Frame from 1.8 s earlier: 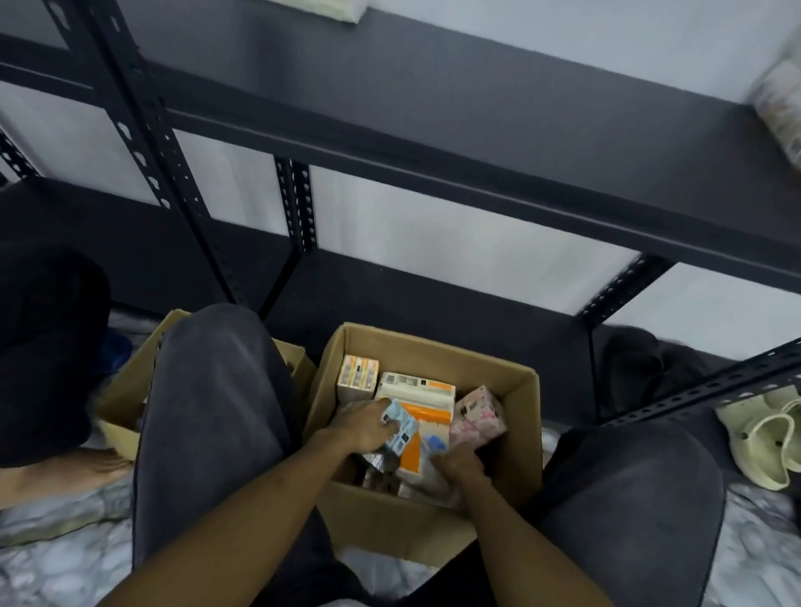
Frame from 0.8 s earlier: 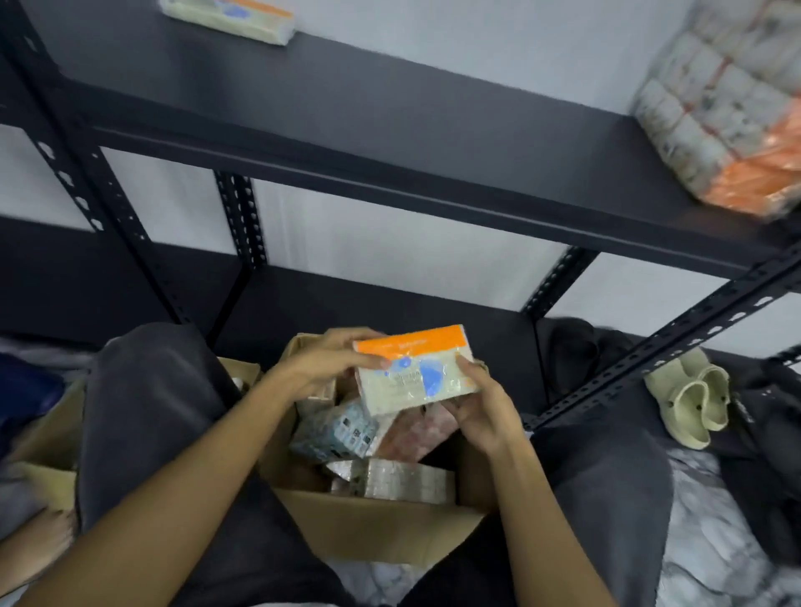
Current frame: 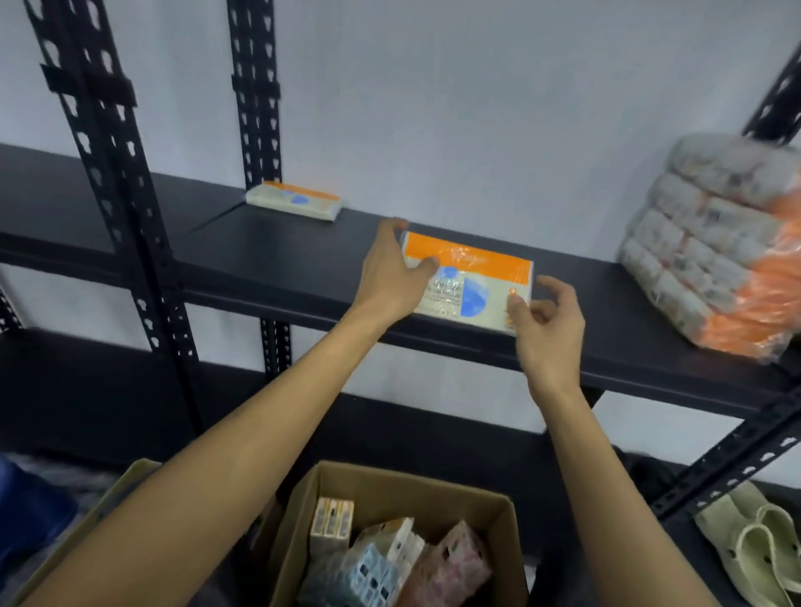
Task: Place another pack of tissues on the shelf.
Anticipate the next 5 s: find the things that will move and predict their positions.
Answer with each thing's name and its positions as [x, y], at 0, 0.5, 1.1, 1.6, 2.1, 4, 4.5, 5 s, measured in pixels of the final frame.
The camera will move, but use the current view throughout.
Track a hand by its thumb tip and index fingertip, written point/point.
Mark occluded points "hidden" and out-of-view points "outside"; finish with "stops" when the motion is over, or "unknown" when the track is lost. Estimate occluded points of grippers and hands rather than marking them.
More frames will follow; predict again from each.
flat tissue pack with orange stripe: [467, 283] [463, 299] [458, 300] [453, 301] [448, 289] [295, 196] stops
left hand: [436, 254]/[407, 223] [442, 262]/[426, 248] [422, 278]/[424, 257] [441, 281]/[447, 261] [306, 228]/[302, 219] [281, 237]/[268, 217] unknown
right hand: [517, 295]/[536, 278] [509, 288]/[516, 287] [500, 291]/[500, 276] [473, 286]/[469, 271] [411, 275]/[413, 255] [257, 200]/[271, 180] unknown

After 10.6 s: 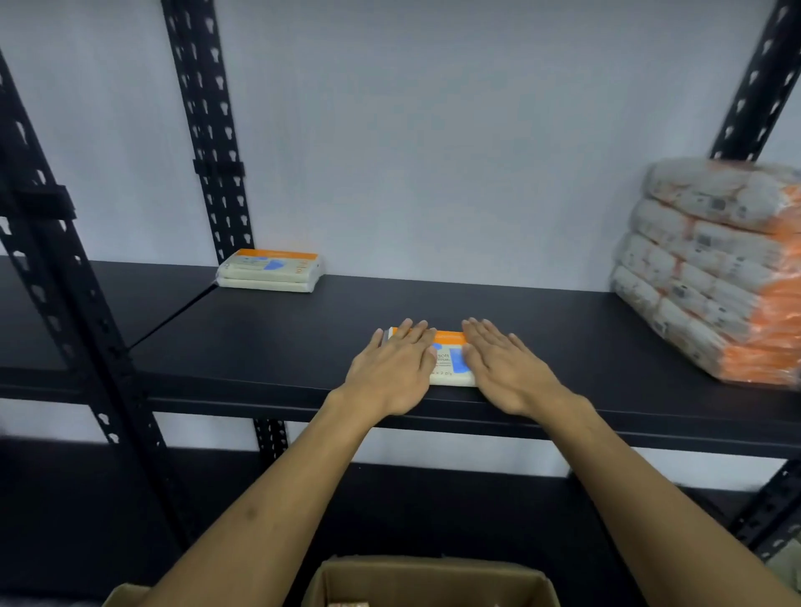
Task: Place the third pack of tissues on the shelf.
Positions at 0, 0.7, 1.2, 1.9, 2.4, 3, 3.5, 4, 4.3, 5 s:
flat tissue pack with orange stripe: [446, 357] [426, 354] [406, 348] [314, 265] [265, 253] [266, 254] stops
left hand: [432, 347]/[430, 323] [391, 352]/[390, 321] [271, 312]/[256, 294] [271, 325]/[252, 302] [271, 323]/[252, 301] [271, 323]/[253, 302] [271, 322]/[253, 301] [272, 321]/[254, 300] [272, 318]/[253, 299] [263, 327]/[241, 328]
right hand: [468, 346]/[467, 321] [451, 348]/[451, 341] [383, 356]/[395, 319] [289, 275]/[309, 248] [233, 268]/[250, 239] [235, 265]/[249, 236] [239, 269]/[251, 243] [350, 295]/[361, 281] [379, 312]/[389, 301] [406, 364]/[414, 346]

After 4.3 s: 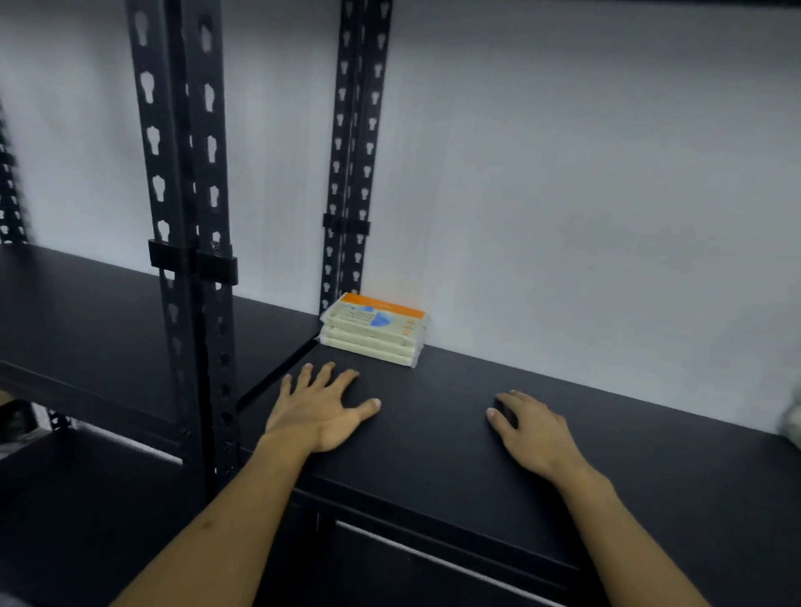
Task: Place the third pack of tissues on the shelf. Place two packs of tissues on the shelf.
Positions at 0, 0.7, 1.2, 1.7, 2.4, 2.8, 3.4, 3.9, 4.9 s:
left hand: [378, 398]/[355, 367] [368, 408]/[341, 399] [474, 579]/[430, 496] outside outside outside outside outside outside
right hand: [491, 410]/[498, 394] [543, 506]/[543, 473] [565, 606]/[569, 539] outside outside outside outside outside outside

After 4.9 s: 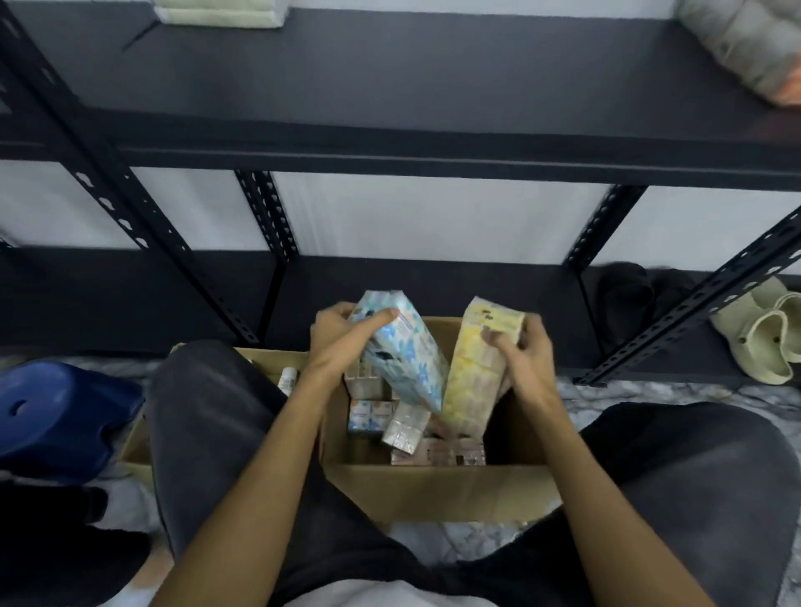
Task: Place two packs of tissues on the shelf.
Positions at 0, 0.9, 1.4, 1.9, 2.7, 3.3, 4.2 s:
blue pocket tissue multipack: [403, 349] outside outside outside outside outside outside
yellow pocket tissue multipack: [481, 367] [607, 23] [594, 29] [591, 32] [616, 17] [607, 14] [608, 15]
left hand: [396, 312]/[375, 316] outside [342, 19]/outside outside [419, 0]/outside outside/[399, 7] [453, 73]/outside
right hand: [482, 334]/[499, 325] [478, 58]/outside outside/[564, 23] outside/[582, 30] [599, 4]/[598, 34] outside/[572, 19] [505, 75]/outside

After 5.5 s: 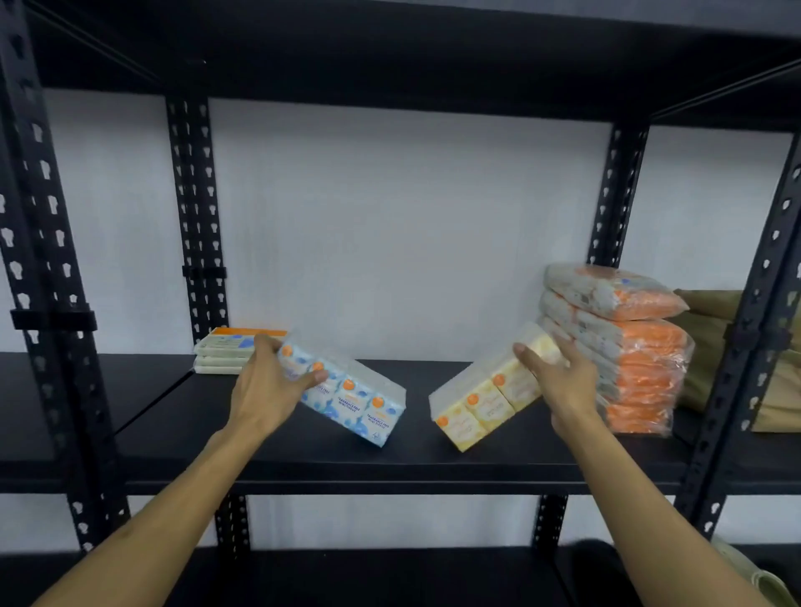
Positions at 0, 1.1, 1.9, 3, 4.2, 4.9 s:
blue pocket tissue multipack: [342, 389] [350, 391] [358, 354] [358, 355] [358, 355] hidden
yellow pocket tissue multipack: [497, 389] [474, 394] [455, 355] [455, 358] [455, 358] hidden
left hand: [326, 373]/[283, 352] [395, 403]/[377, 362] [395, 360]/[380, 331] [388, 401]/[372, 380] outside outside
right hand: [515, 344]/[544, 333] [430, 403]/[450, 365] [421, 360]/[437, 335] [437, 402]/[444, 400] outside outside

